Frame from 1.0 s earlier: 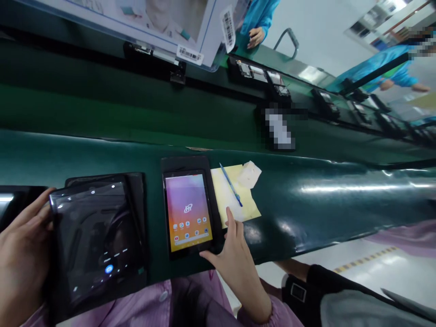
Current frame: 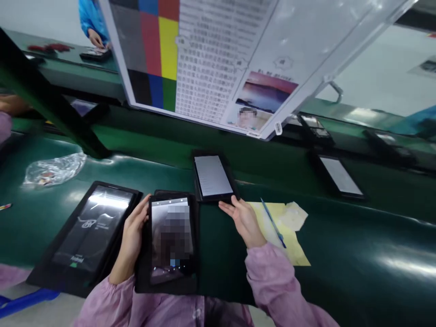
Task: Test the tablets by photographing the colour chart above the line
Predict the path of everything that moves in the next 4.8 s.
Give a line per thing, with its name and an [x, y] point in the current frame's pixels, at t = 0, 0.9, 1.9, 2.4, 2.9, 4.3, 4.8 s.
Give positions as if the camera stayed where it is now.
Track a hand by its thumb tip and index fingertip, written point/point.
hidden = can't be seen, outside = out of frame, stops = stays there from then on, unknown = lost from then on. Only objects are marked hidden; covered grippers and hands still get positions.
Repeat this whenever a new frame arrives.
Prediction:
black tablet: [213, 176] [284, 169] stops
black tablet: [172, 238] [188, 240] [231, 212] [229, 223] [228, 221] [210, 210] [185, 246]
left hand: [149, 206]/[149, 195] [165, 213]/[159, 200] [212, 279]/[141, 239] [213, 287]/[134, 235] [210, 283]/[144, 239] [161, 280]/[140, 216] [164, 242]/[164, 234]

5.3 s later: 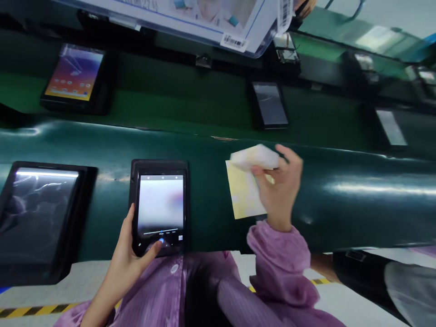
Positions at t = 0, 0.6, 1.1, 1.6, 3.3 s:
black tablet: [161, 208] [160, 207] [159, 208] [161, 209] [137, 212]
white foam block: [254, 158] [190, 168] [189, 169] [258, 175] [258, 175]
left hand: [159, 235]/[132, 202] [161, 233]/[132, 202] [160, 241]/[131, 202] [140, 233]/[129, 206] [47, 272]/[67, 263]
right hand: [249, 164]/[267, 149] [196, 169]/[186, 158] [193, 172]/[185, 161] [208, 187]/[212, 173] [160, 195]/[159, 175]

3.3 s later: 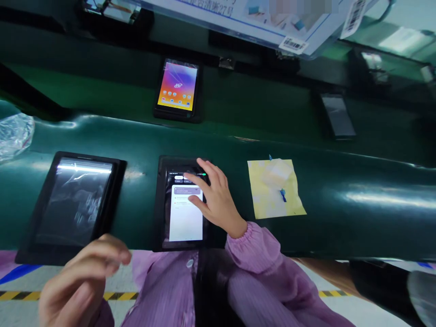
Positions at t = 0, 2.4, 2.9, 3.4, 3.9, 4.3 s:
black tablet: [185, 207] [397, 131] stops
black tablet: [178, 86] [178, 86] [244, 105] [251, 96] [259, 99] [214, 172]
right hand: [189, 193]/[186, 174] [366, 96]/[358, 98] unknown

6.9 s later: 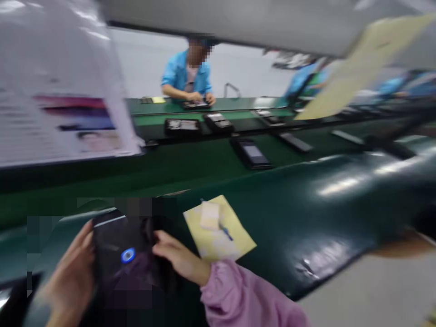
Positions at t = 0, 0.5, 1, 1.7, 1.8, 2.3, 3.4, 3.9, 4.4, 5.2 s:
black tablet: [124, 254] [123, 252] [123, 253] [124, 251] [122, 252] [118, 249] [33, 247] [60, 228] [81, 213] outside
left hand: [82, 241]/[91, 223] [76, 243]/[85, 219] [88, 239]/[83, 219] [85, 241]/[82, 220] [85, 241]/[82, 220] [85, 238]/[86, 213] outside unknown
right hand: [145, 251]/[140, 240] [150, 235]/[142, 235] [148, 236]/[143, 231] [148, 237]/[146, 231] [149, 236]/[148, 231] unknown

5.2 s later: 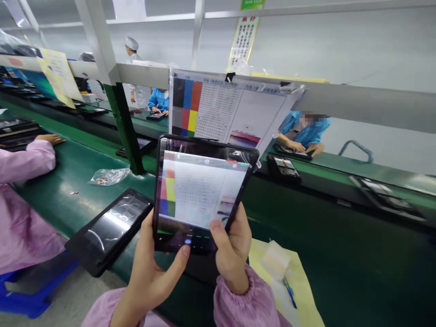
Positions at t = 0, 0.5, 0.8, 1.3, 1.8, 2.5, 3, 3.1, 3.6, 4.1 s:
black tablet: [200, 195] [200, 195] [200, 195] [201, 195] [200, 195] [200, 194] [199, 194] [200, 194] [204, 192] [191, 212]
left hand: [183, 237]/[162, 206] [183, 238]/[163, 207] [182, 240]/[163, 210] [184, 241]/[163, 212] [185, 241]/[162, 212] [188, 239]/[164, 212] [180, 242]/[158, 207] [170, 240]/[155, 207] [164, 234]/[154, 204] [154, 224]/[164, 213]
right hand: [211, 214]/[221, 196] [211, 216]/[219, 197] [211, 216]/[220, 198] [211, 216]/[218, 200] [212, 216]/[215, 202] [211, 216]/[215, 202] [211, 217]/[216, 199] [210, 218]/[219, 200] [217, 224]/[222, 196] [217, 217]/[210, 196]

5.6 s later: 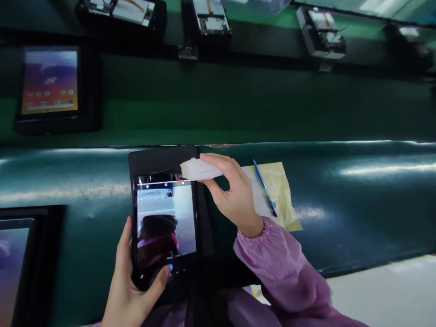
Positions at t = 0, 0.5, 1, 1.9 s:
white foam block: [202, 169] [200, 172] [200, 172] [268, 192]
left hand: [167, 254]/[128, 218] [170, 257]/[125, 217] [168, 261]/[127, 217] [161, 270]/[129, 221]
right hand: [204, 173]/[198, 157] [210, 172]/[193, 160] [205, 175]/[191, 160] [220, 206]/[215, 183]

